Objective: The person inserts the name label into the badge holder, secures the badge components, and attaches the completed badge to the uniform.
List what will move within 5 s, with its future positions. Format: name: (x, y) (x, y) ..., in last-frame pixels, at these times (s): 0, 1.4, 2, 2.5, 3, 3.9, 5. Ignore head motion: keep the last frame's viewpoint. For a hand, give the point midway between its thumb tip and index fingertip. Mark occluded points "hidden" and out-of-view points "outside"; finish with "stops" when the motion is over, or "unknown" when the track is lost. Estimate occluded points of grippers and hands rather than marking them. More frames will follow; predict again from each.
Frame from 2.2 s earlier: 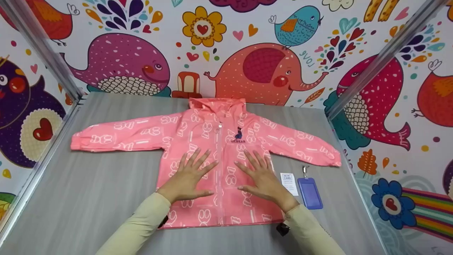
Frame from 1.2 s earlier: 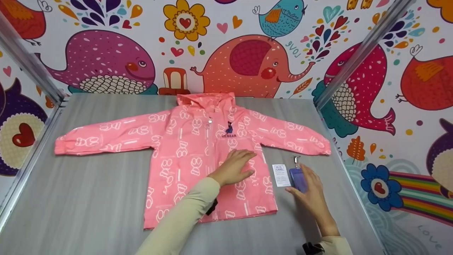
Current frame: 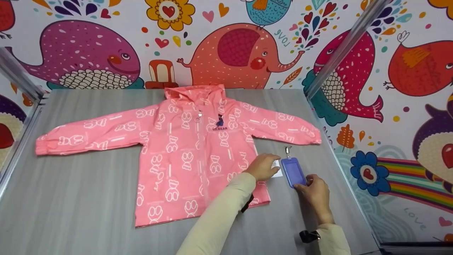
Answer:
blue plastic badge holder: (294, 172) (293, 164) (292, 165) (280, 163) (261, 162) (225, 164) (207, 173)
metal badge clip with clear strap: (287, 151) (287, 145) (282, 146) (272, 142) (253, 139) (215, 141) (205, 148)
left hand: (279, 166) (280, 162) (277, 157) (265, 153) (248, 152) (213, 156) (201, 163)
right hand: (301, 186) (303, 177) (306, 176) (292, 175) (273, 174) (237, 174) (206, 146)

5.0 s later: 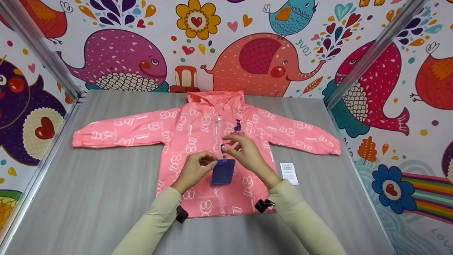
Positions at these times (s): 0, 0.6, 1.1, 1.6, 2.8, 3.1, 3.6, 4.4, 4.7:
blue plastic badge holder: (223, 172) (219, 171) (217, 170) (217, 169) (213, 168) hidden hidden hidden (218, 157)
left hand: (217, 164) (217, 168) (216, 166) (218, 165) (220, 158) (219, 161) (219, 162) (223, 158) (221, 154)
right hand: (223, 147) (221, 152) (218, 151) (219, 154) (227, 154) stops

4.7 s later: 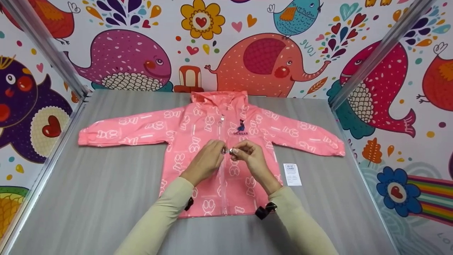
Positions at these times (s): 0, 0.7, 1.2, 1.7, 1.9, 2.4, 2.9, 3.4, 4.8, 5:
blue plastic badge holder: (221, 157) (221, 157) (223, 158) (223, 160) (222, 159) (223, 157) (222, 161) (220, 164) stops
metal badge clip with clear strap: (231, 151) (233, 151) (234, 151) (235, 151) (236, 152) (239, 151) stops
left hand: (224, 154) (225, 156) (223, 165) (223, 167) (221, 166) (221, 165) (217, 169) (214, 174) stops
right hand: (233, 153) (236, 152) (238, 152) (238, 152) (240, 153) (241, 152) stops

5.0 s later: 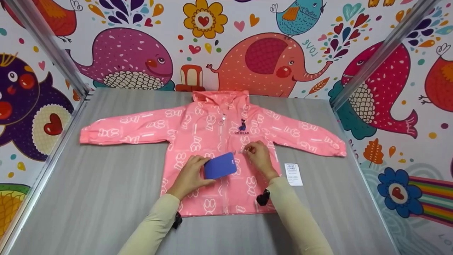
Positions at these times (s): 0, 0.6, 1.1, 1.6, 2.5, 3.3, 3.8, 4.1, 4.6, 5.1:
right hand: (244, 153) (247, 146) (236, 157) (235, 165) (234, 173) stops

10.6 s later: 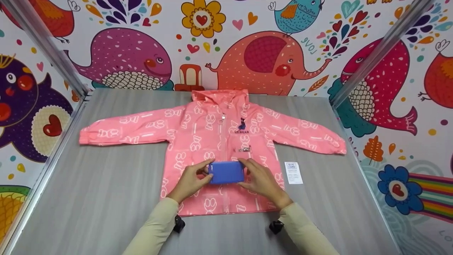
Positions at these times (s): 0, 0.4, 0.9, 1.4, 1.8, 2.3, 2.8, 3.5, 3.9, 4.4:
right hand: (237, 175) (237, 175) (237, 175) (237, 177) (237, 177) (243, 173) (243, 175) (246, 174) stops

